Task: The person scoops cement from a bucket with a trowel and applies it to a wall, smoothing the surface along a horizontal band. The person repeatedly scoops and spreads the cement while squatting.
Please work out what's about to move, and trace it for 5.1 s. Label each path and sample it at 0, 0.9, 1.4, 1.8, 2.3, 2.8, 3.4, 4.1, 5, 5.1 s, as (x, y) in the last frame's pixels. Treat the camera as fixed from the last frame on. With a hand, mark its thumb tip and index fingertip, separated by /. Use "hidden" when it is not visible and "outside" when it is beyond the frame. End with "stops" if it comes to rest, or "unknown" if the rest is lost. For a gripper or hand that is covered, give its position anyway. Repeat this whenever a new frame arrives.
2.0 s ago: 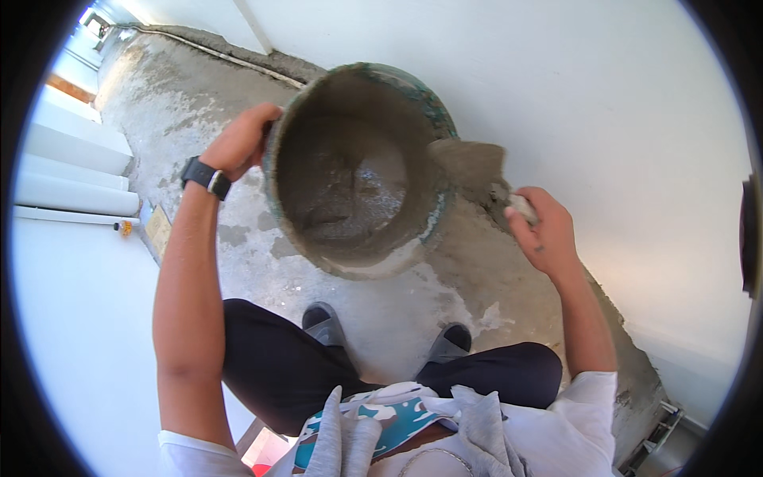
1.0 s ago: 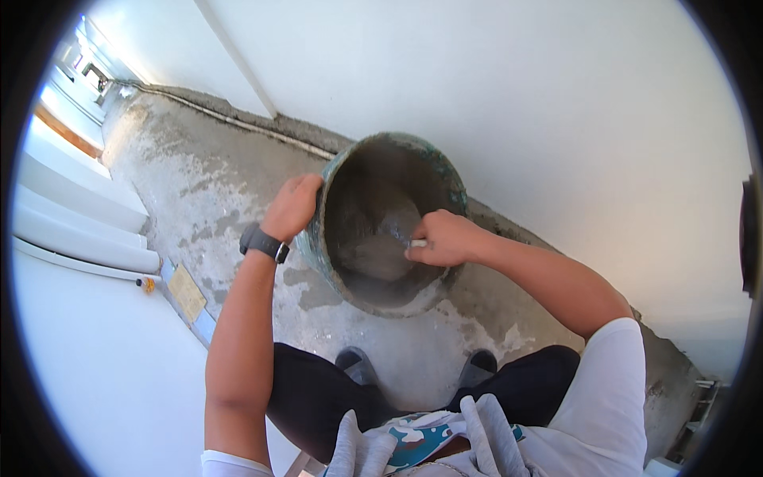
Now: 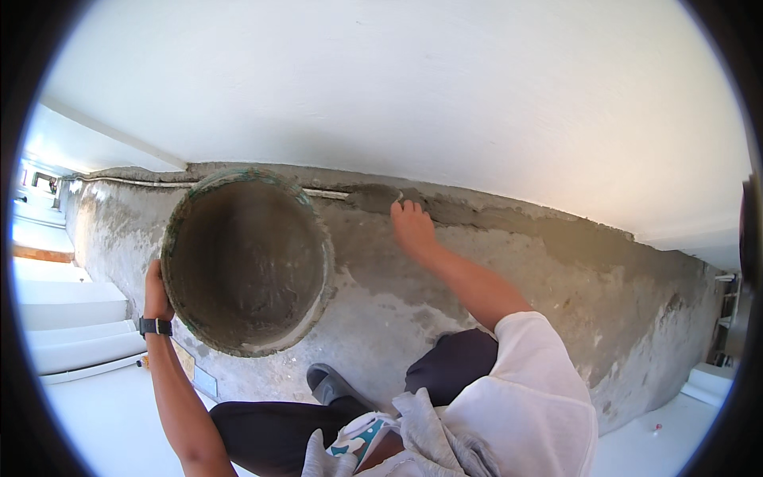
cement trowel: (381, 199) (419, 204) (450, 212) (460, 214) (466, 215) (479, 216) (477, 211) (402, 201) (413, 206) (420, 206)
right hand: (402, 222)/(400, 213) (442, 231)/(443, 219) (464, 243)/(468, 231) (475, 246)/(479, 233) (484, 241)/(488, 230) (491, 244)/(496, 232) (487, 238)/(491, 224) (418, 232)/(423, 220) (428, 236)/(432, 223) (431, 235)/(435, 223)

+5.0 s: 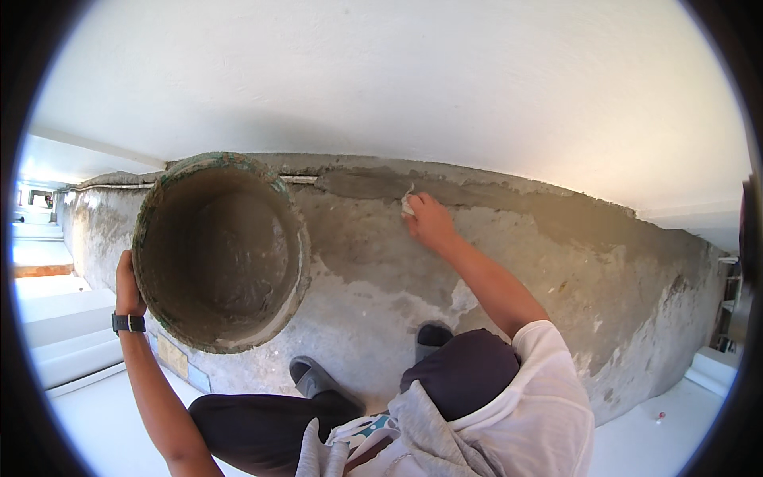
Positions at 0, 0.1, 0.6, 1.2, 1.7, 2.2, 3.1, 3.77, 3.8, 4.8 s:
green cement bucket: (221, 253) (220, 252) (220, 252) (232, 247) (230, 254) (230, 254) (239, 241) stops
cement trowel: (391, 186) (398, 186) (407, 187) (410, 187) (242, 240) (249, 302) (471, 193) (424, 180) (397, 184) (279, 264)
left hand: (133, 249)/(148, 251) (133, 249)/(148, 251) (132, 249)/(145, 253) (138, 243)/(157, 243) (154, 237)/(170, 243) (156, 238)/(172, 242) (144, 234)/(160, 240) (148, 237)/(165, 240) (150, 236)/(167, 241) (156, 229)/(170, 236)
right hand: (409, 217)/(412, 204) (411, 216)/(415, 203) (423, 220)/(426, 206) (434, 213)/(438, 196) (277, 251)/(276, 245) (258, 292)/(278, 276) (491, 217)/(496, 205) (462, 215)/(473, 202) (444, 218)/(452, 199) (307, 246)/(315, 226)

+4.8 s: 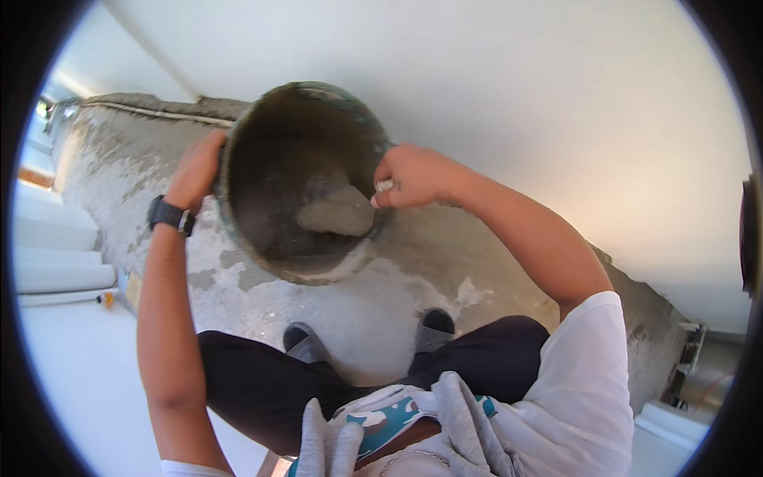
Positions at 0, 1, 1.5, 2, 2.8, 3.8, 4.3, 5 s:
green cement bucket: (305, 182) (276, 186) (268, 188) (262, 186) (252, 186) (249, 189) (257, 189) (260, 188)
cement trowel: (342, 212) (499, 210) (492, 211) (517, 220) (528, 231) (558, 250) (535, 238) (512, 223)
left hand: (218, 138)/(226, 153) (183, 144)/(199, 153) (176, 145)/(196, 152) (170, 147)/(189, 154) stops
right hand: (382, 202)/(386, 188) (503, 237)/(511, 227) (491, 228)/(500, 236) (504, 231)/(509, 241) (526, 243)/(531, 254) (560, 260)/(562, 267) (528, 250)/(530, 262) (513, 238)/(515, 250)

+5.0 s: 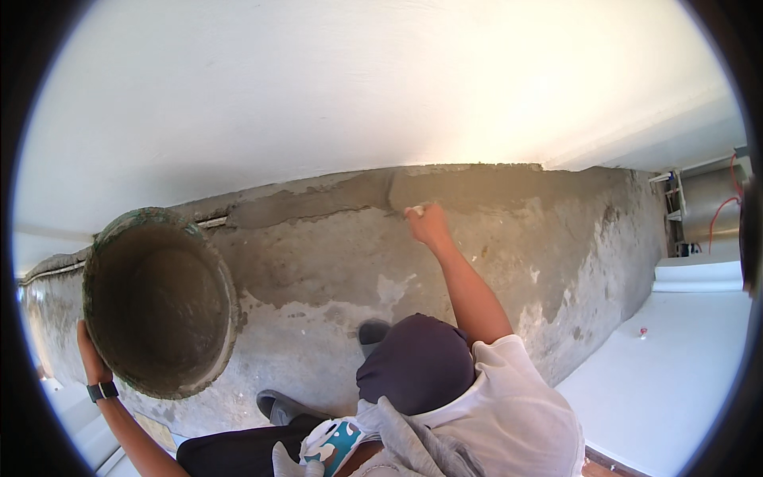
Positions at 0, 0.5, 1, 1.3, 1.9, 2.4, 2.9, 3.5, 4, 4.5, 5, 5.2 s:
cement trowel: (403, 193) (451, 192) (471, 190) (475, 184) (406, 186) (412, 192) (408, 178) (394, 181) (385, 185) (473, 204) (411, 210) (363, 219)
right hand: (411, 209)/(422, 218) (455, 205)/(466, 204) (477, 208)/(489, 211) (471, 206)/(485, 206) (397, 215)/(412, 209) (430, 210)/(436, 198) (427, 198)/(432, 185) (411, 203)/(416, 191) (400, 207)/(406, 194) (452, 231)/(465, 230) (389, 242)/(408, 235) (347, 254)/(365, 246)

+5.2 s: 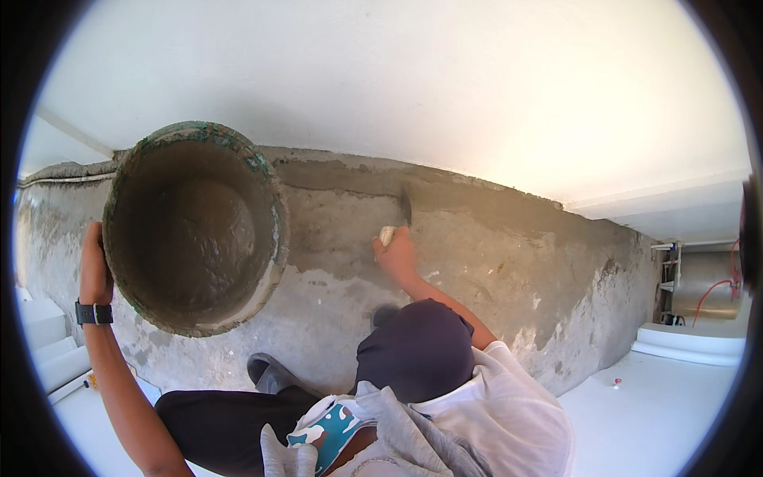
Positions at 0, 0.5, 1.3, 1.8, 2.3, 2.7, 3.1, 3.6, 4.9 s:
green cement bucket: (195, 229) (190, 230) (189, 234) (184, 233) (185, 232) (182, 232) (182, 233) (187, 231) (179, 231)
cement trowel: (404, 209) (389, 198) (421, 194) (413, 190) (355, 184) (438, 220) (393, 200) (366, 203) (376, 190)
right hand: (381, 237)/(399, 234) (366, 224)/(383, 221) (405, 222)/(419, 217) (398, 218)/(414, 216) (356, 220)/(369, 210) (407, 242)/(424, 241) (374, 231)/(390, 226) (363, 238)/(374, 230) (388, 214)/(398, 216)

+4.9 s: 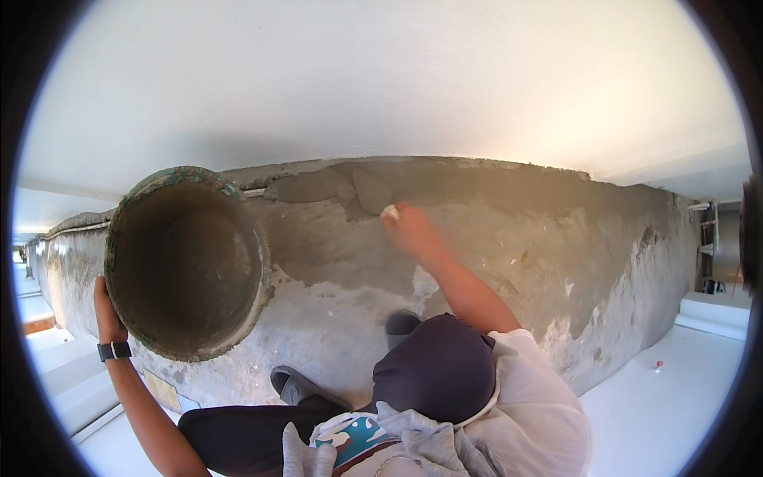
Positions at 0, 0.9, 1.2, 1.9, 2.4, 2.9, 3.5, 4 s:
green cement bucket: (187, 264) (181, 266) (177, 268) (167, 273) (180, 264) (178, 271) (182, 273) (186, 250)
cement trowel: (373, 191) (435, 186) (461, 187) (520, 194) (449, 188) (514, 192) (391, 192) (383, 179)
left hand: (104, 275)/(117, 273) (101, 276)/(113, 278) (100, 281)/(111, 282) (94, 275)/(112, 277) (99, 275)/(116, 275) (102, 285)/(115, 286) (103, 290)/(115, 292) (111, 246)/(136, 246)
right hand: (388, 215)/(402, 214) (446, 204)/(455, 205) (470, 208)/(476, 209) (526, 213)/(527, 224) (446, 207)/(452, 221) (512, 207)/(513, 221) (389, 212)/(401, 223) (401, 198)/(423, 192)

